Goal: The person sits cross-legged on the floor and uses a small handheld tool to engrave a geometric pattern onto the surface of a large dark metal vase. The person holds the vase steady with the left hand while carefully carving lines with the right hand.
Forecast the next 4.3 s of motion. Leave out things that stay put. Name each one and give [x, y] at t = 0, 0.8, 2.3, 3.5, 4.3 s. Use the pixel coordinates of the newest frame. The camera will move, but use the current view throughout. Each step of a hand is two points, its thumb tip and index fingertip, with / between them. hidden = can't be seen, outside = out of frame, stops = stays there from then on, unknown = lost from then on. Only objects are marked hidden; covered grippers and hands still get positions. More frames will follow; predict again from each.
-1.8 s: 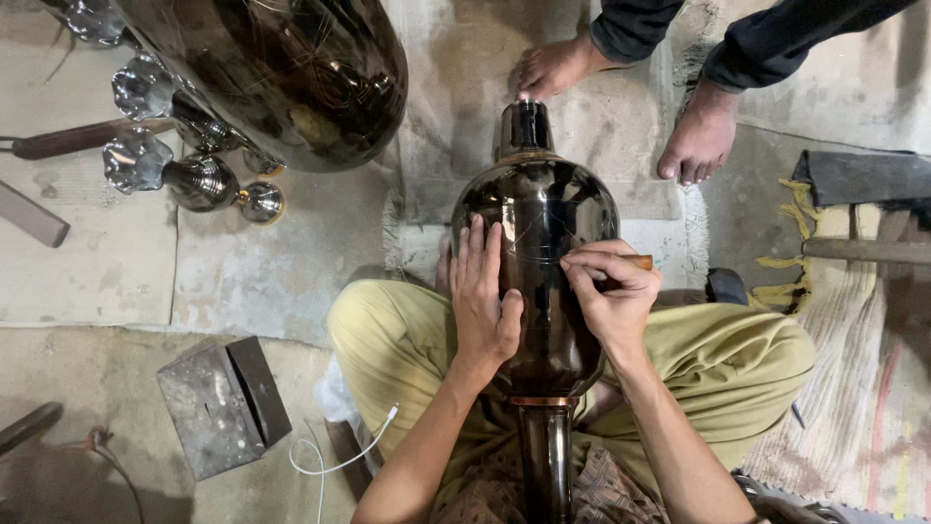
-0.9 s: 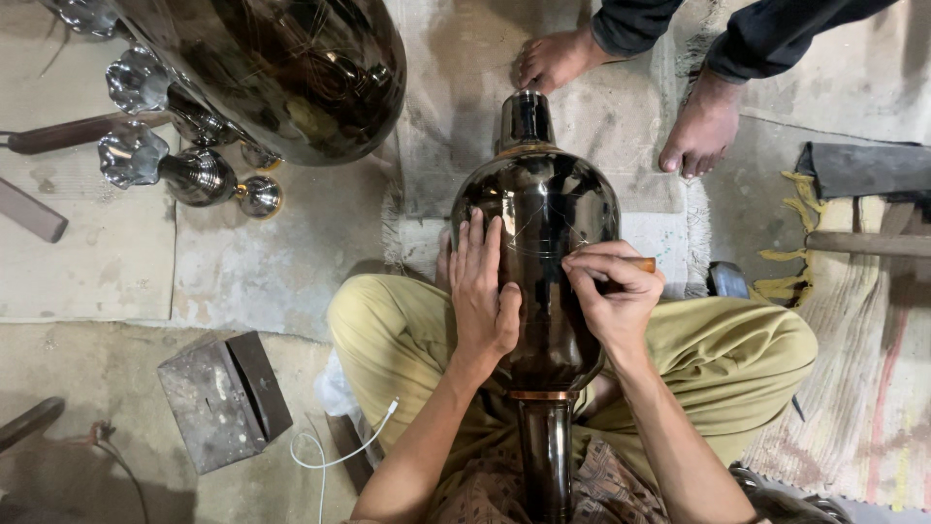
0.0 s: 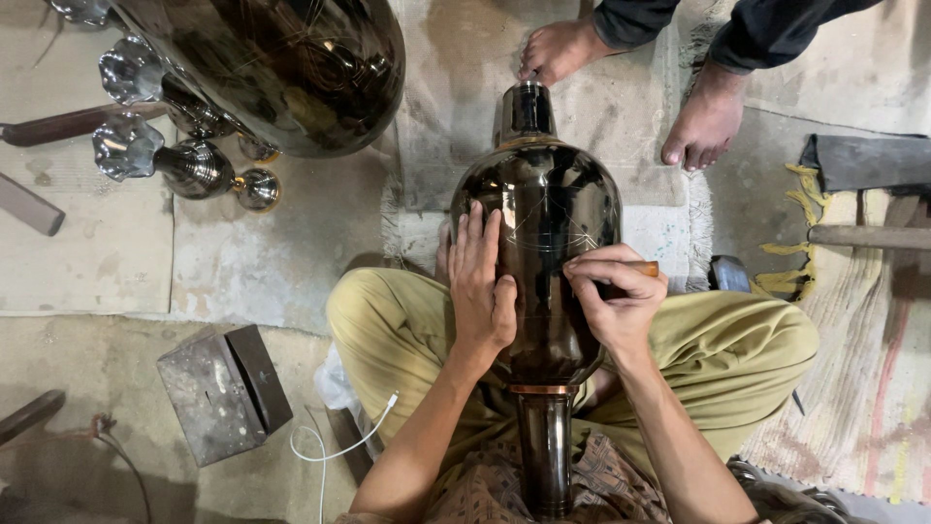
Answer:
orange-handled engraving tool: [634, 269] [636, 284] [637, 304] hidden [643, 186]
left hand: [505, 273]/[492, 210] [503, 273]/[488, 208] [501, 275]/[486, 208] [518, 252]/[462, 199] [468, 271]/[443, 221]
right hand: [575, 269]/[574, 265] [575, 286]/[572, 281] [574, 309]/[572, 307] [623, 179]/[605, 215] [610, 186]/[611, 171]

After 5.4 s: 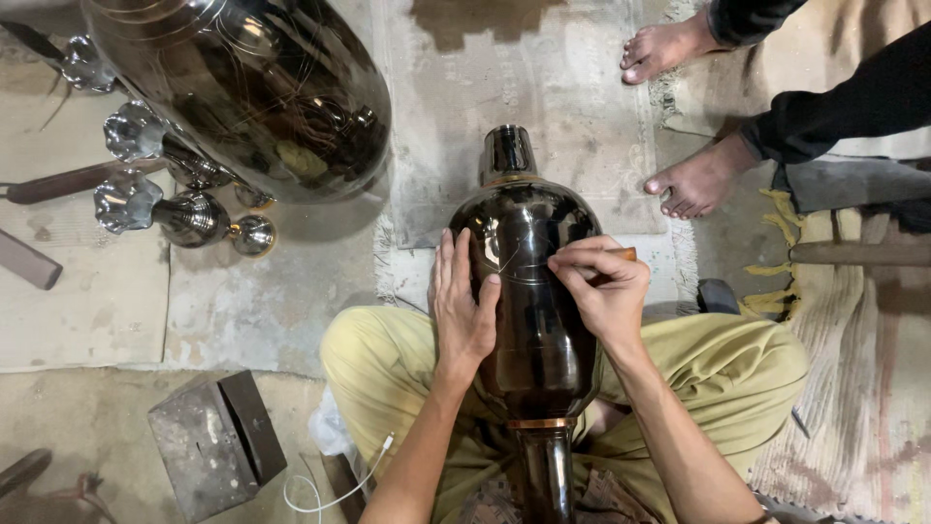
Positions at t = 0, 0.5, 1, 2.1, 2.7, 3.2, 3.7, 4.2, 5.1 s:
orange-handled engraving tool: [617, 255] [619, 257] [613, 263] [615, 283] [615, 294] [618, 308] [618, 312] [620, 321] [620, 335]
left hand: [495, 272]/[462, 228] [500, 273]/[492, 226] [492, 274]/[488, 230] stops
right hand: [556, 265]/[557, 257] [558, 264]/[560, 258] [554, 268]/[555, 265] [555, 287]/[557, 287] [558, 297]/[558, 297] [559, 311]/[560, 311] [558, 317]/[560, 318] [561, 327]/[561, 328] [562, 341]/[562, 346]

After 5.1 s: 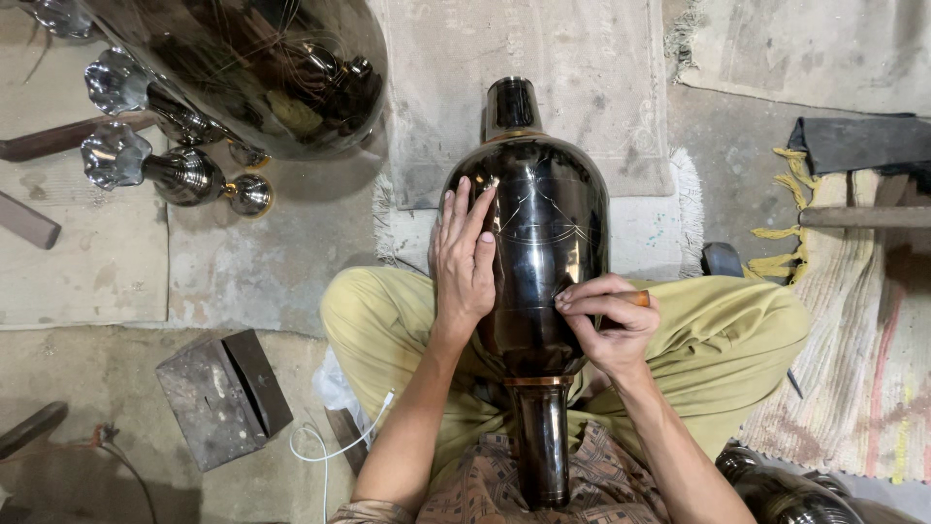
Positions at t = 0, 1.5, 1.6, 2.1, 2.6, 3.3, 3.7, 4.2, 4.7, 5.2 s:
orange-handled engraving tool: [627, 298] [632, 209] [636, 207] [612, 220] [618, 216] [620, 220] [620, 224] [620, 227] [622, 234] [624, 240]
left hand: [484, 229]/[489, 187] [441, 247]/[433, 214] [444, 249]/[435, 215] [493, 238]/[468, 190] stops
right hand: [565, 303]/[566, 309] [605, 208]/[603, 207] [605, 210]/[607, 196] [571, 229]/[583, 195] [558, 225]/[560, 216] [561, 229]/[560, 223] [559, 231]/[558, 226] [558, 234]/[559, 229] [557, 239]/[560, 236] [560, 247]/[561, 244]

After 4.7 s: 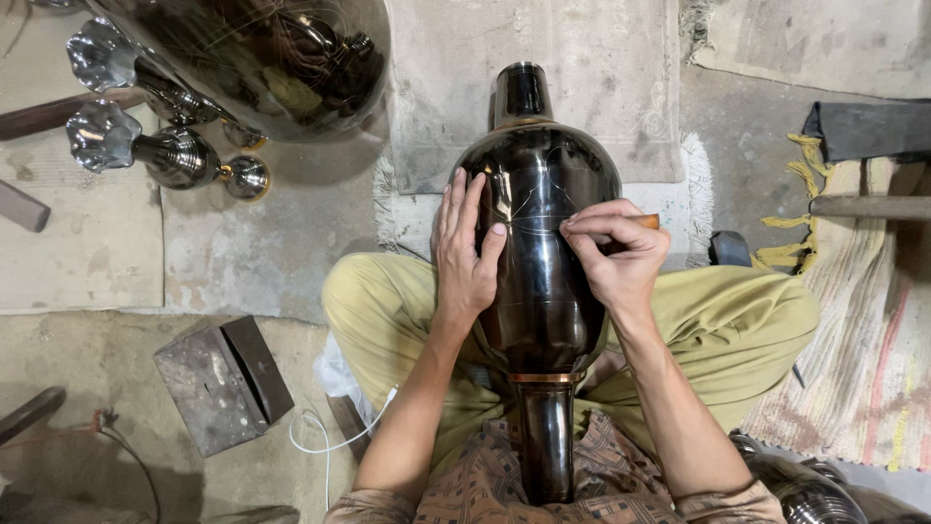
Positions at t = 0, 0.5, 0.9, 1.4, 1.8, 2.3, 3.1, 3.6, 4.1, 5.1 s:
orange-handled engraving tool: [636, 223] [638, 229] [639, 234] [638, 240] [639, 246] [639, 257] [638, 274] [638, 285] [639, 287] [644, 237]
left hand: [499, 222]/[477, 174] [498, 223]/[476, 175] [501, 222]/[480, 173] [507, 224]/[503, 177] stops
right hand: [567, 227]/[570, 224] [570, 235]/[572, 233] [571, 238]/[572, 236] [573, 242]/[574, 241] [571, 248]/[573, 248] [572, 261]/[573, 261] [571, 278]/[574, 284] [574, 288]/[574, 294] [573, 291]/[574, 299] [622, 204]/[604, 234]

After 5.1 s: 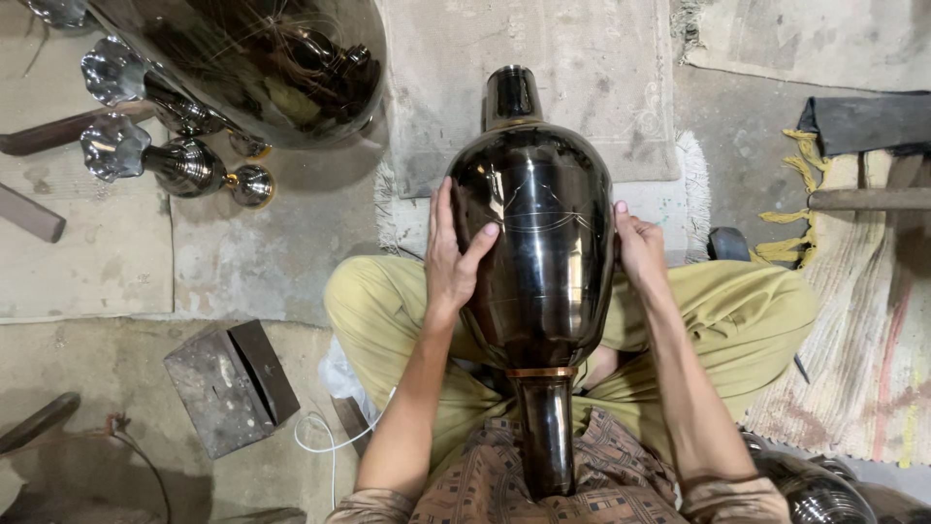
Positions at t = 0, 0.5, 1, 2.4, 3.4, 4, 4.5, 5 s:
orange-handled engraving tool: [640, 237] [642, 218] [642, 233] [633, 214] [638, 243] [640, 266] [641, 284] [643, 294]
left hand: [494, 227]/[441, 180] [444, 240]/[441, 206] [500, 207]/[477, 165] [502, 207]/[485, 165] stops
right hand: [619, 206]/[603, 236] [603, 217]/[616, 201] [607, 233]/[615, 201] [569, 217]/[572, 214] [572, 244]/[575, 243] [574, 268]/[578, 268] [577, 287]/[580, 289] [580, 298]/[581, 305]

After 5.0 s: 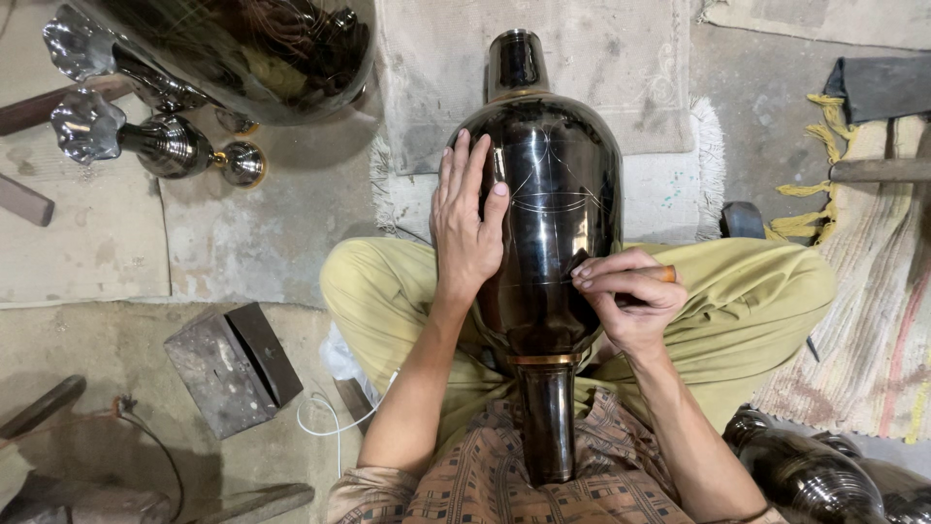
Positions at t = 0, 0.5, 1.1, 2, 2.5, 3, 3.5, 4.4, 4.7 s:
orange-handled engraving tool: [652, 274] [654, 220] [656, 166] [637, 184] [640, 192] [646, 175] [651, 178] [651, 187] [652, 193]
left hand: [499, 181]/[482, 136] [479, 178]/[440, 146] [443, 210]/[439, 173] [495, 182]/[448, 135] [496, 182]/[455, 129] [504, 181]/[463, 129] stops
right hand: [584, 278]/[585, 286] [628, 163]/[617, 187] [623, 161]/[622, 146] [588, 185]/[597, 163] [579, 196]/[589, 176] [574, 184]/[577, 170] [583, 186]/[582, 178] [583, 191]/[580, 186] [583, 198]/[581, 193]

